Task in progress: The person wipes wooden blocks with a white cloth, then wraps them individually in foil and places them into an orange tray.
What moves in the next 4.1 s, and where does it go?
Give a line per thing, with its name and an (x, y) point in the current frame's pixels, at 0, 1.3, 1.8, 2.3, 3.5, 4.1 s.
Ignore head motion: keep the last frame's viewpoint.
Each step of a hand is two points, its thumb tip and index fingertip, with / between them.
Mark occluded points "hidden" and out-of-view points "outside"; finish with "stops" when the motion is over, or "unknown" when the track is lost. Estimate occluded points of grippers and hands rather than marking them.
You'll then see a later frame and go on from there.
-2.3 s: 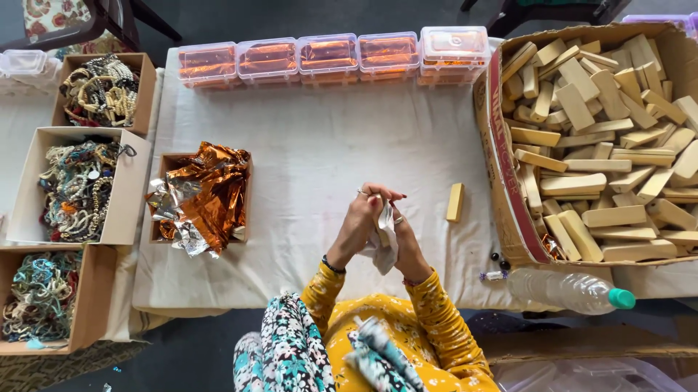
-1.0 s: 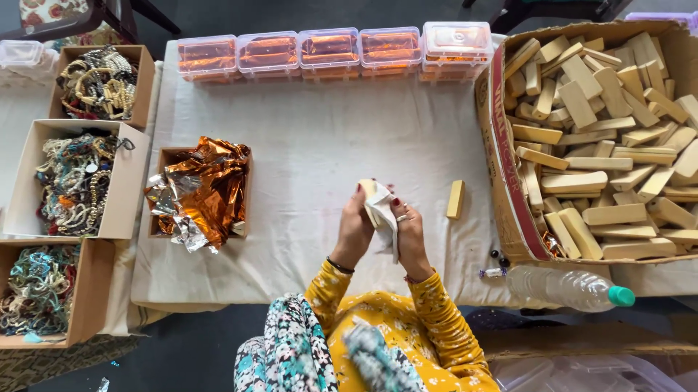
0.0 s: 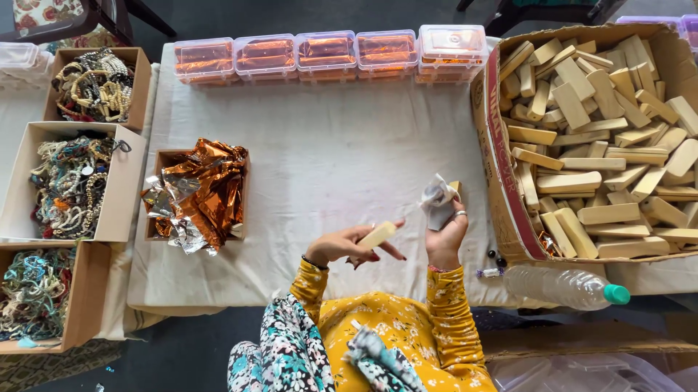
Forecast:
pale wooden block: (376, 235) (378, 222) (367, 215) (367, 222) stops
white cloth: (437, 203) (388, 202) (357, 216) (355, 219) (368, 210) (338, 233)
left hand: (373, 255)/(398, 216) (389, 228)/(387, 211) (339, 193)/(378, 189) (328, 197)/(372, 192) (319, 194)/(364, 185) (324, 194)/(366, 190)
right hand: (457, 200)/(452, 189) (401, 207)/(401, 201) (371, 226)/(369, 215) (372, 228)/(370, 217) (377, 222)/(375, 214) (351, 244)/(347, 227)

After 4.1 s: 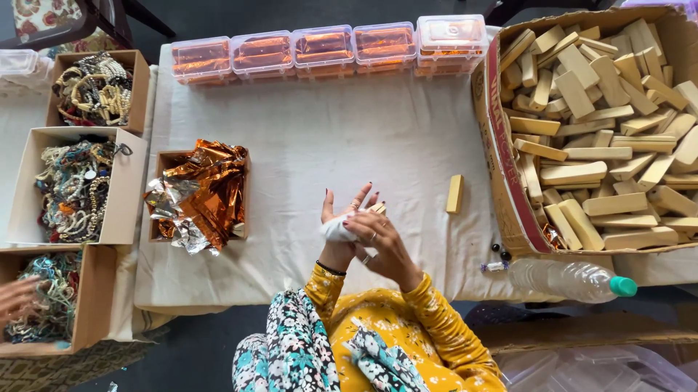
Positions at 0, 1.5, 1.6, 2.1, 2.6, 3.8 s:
pale wooden block: (366, 218) hidden hidden hidden (377, 199) (357, 217)
white cloth: (341, 230) (359, 196) (372, 192) (373, 196) (361, 222) (350, 223)
left hand: (327, 191)/(370, 185) (350, 200)/(369, 191) (362, 202)/(373, 191) (364, 199)/(377, 185) (361, 203)/(369, 178) (337, 209)/(364, 195)
right hand: (354, 241)/(350, 224) (354, 235)/(364, 201) (362, 226)/(376, 193) (372, 228)/(377, 198) (367, 238)/(362, 224) (361, 247)/(353, 227)

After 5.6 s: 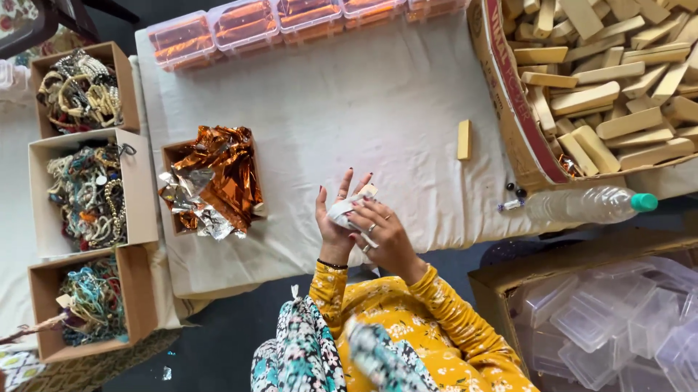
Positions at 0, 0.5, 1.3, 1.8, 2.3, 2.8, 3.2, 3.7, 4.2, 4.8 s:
pale wooden block: (360, 203) (377, 200) (381, 161) (386, 168) (383, 179) (385, 180) (385, 180) (391, 171) (384, 188) (385, 184)
white cloth: (347, 213) (379, 197) (367, 169) (366, 180) (391, 158) (389, 164) (403, 160) (384, 185) (399, 182) (398, 170)
left hand: (320, 189)/(350, 171) (358, 177)/(386, 171) (349, 151)/(386, 144) (355, 157)/(393, 147) (359, 158)/(390, 154) (348, 155)/(386, 147) (351, 153)/(388, 144) (351, 152)/(387, 151) (354, 153)/(383, 159) (359, 156)/(395, 149)
right hand: (354, 235)/(350, 216) (382, 211)/(375, 190) (391, 187)/(375, 161) (390, 192)/(373, 170) (407, 173)/(394, 158) (402, 179)/(393, 166) (410, 172)/(403, 163) (389, 201)/(381, 185) (394, 199)/(395, 176) (405, 176)/(401, 163)

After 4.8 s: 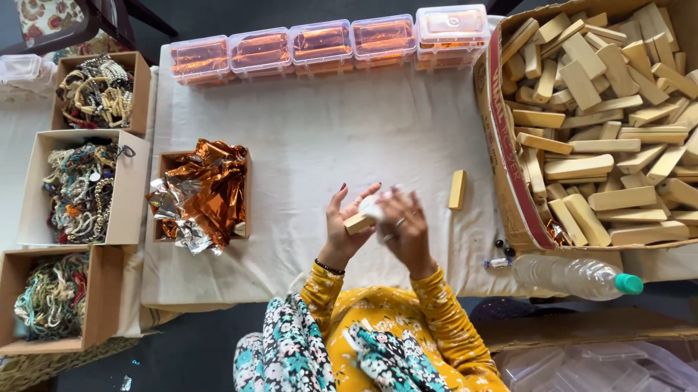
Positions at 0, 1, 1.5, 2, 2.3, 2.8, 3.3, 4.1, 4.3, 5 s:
pale wooden block: (362, 220) (364, 224) (366, 219) (367, 213) (368, 210) (369, 216) (356, 212) (370, 217) (378, 213) (369, 172)
white cloth: (373, 209) (376, 216) (356, 217) (355, 218) (379, 208) (382, 216) (375, 210) (382, 206) (395, 199) (357, 178)
left hand: (341, 189)/(378, 187) (341, 188)/(375, 189) (354, 189)/(384, 194) (354, 193)/(371, 186) (354, 195)/(365, 182) (354, 189)/(365, 189) (334, 186)/(364, 187) (352, 190)/(379, 187) (365, 198)/(377, 189) (357, 164)/(374, 155)
right hand: (379, 216)/(376, 203) (373, 227)/(373, 207) (366, 225)/(365, 211) (363, 222)/(360, 209) (376, 219)/(375, 202) (376, 224)/(377, 207) (377, 216)/(371, 197) (387, 206)/(385, 189) (398, 201)/(399, 186) (365, 197)/(359, 183)

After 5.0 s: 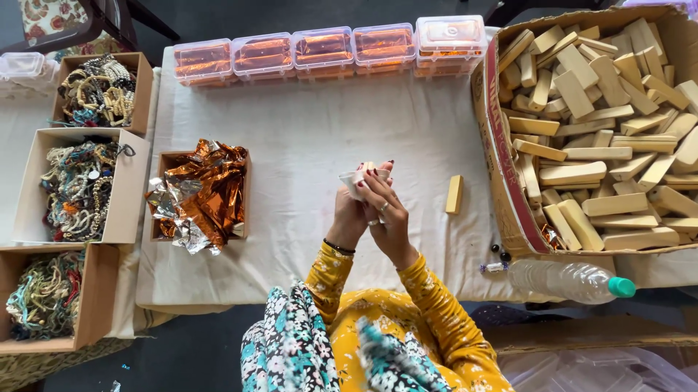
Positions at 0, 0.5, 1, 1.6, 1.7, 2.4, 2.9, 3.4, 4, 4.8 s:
pale wooden block: (368, 177) (367, 194) (394, 195) (353, 173) (358, 171) (358, 168) (363, 163) (357, 167) (350, 181) (363, 177)
white cloth: (357, 182) (357, 172) (393, 163) (351, 158) (352, 151) (359, 163) (353, 169) (355, 175) (363, 202) (382, 224)
left hand: (356, 169)/(372, 161) (362, 182)/(373, 177) (351, 184)/(360, 185) (335, 169)/(349, 148) (344, 177)/(355, 153) (336, 165)/(350, 144) (337, 164)/(359, 147) (336, 169)/(356, 153) (327, 167)/(339, 154) (351, 179)/(362, 164)
right hand: (364, 200)/(358, 186) (373, 179)/(369, 168) (412, 155)/(402, 158) (356, 190)/(357, 159) (361, 178)/(364, 147) (356, 201)/(370, 162) (353, 205)/(353, 167) (350, 203)/(355, 166) (361, 197)/(354, 190) (385, 185)/(374, 195)

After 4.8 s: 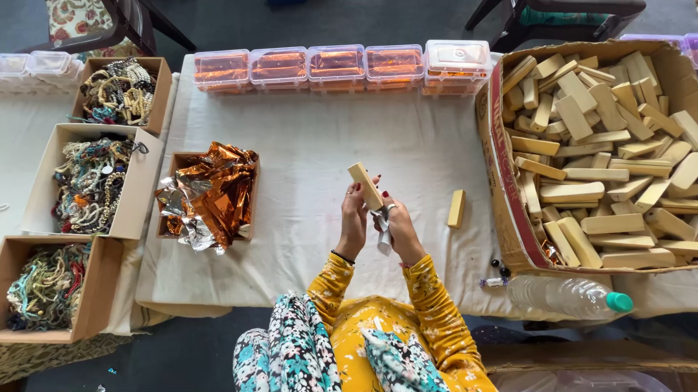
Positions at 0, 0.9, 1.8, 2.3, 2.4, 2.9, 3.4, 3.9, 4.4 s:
pale wooden block: (365, 187) (359, 184) (364, 196) (351, 206) stops
white cloth: (383, 229) (372, 183) (406, 208) (435, 254) (436, 255) (426, 253) stops
pale wooden block: (456, 208) (456, 208) (456, 208) (456, 208) (456, 208) (449, 199) (362, 212) (370, 218) (370, 218)
left hand: (355, 186)/(366, 173) (352, 186)/(361, 179) (360, 194)/(360, 190) (345, 225)/(334, 210) (338, 241)/(327, 223) (331, 249)/(321, 230) (328, 251)/(318, 230) (327, 247)/(312, 225) (251, 207)/(233, 202)
right hand: (387, 194)/(376, 203) (377, 198)/(374, 183) (414, 209)/(413, 201) (437, 252)/(442, 240) (445, 253)/(450, 241) (435, 211)/(458, 195) (359, 231)/(374, 206) (367, 243)/(378, 221) (368, 244)/(380, 223)

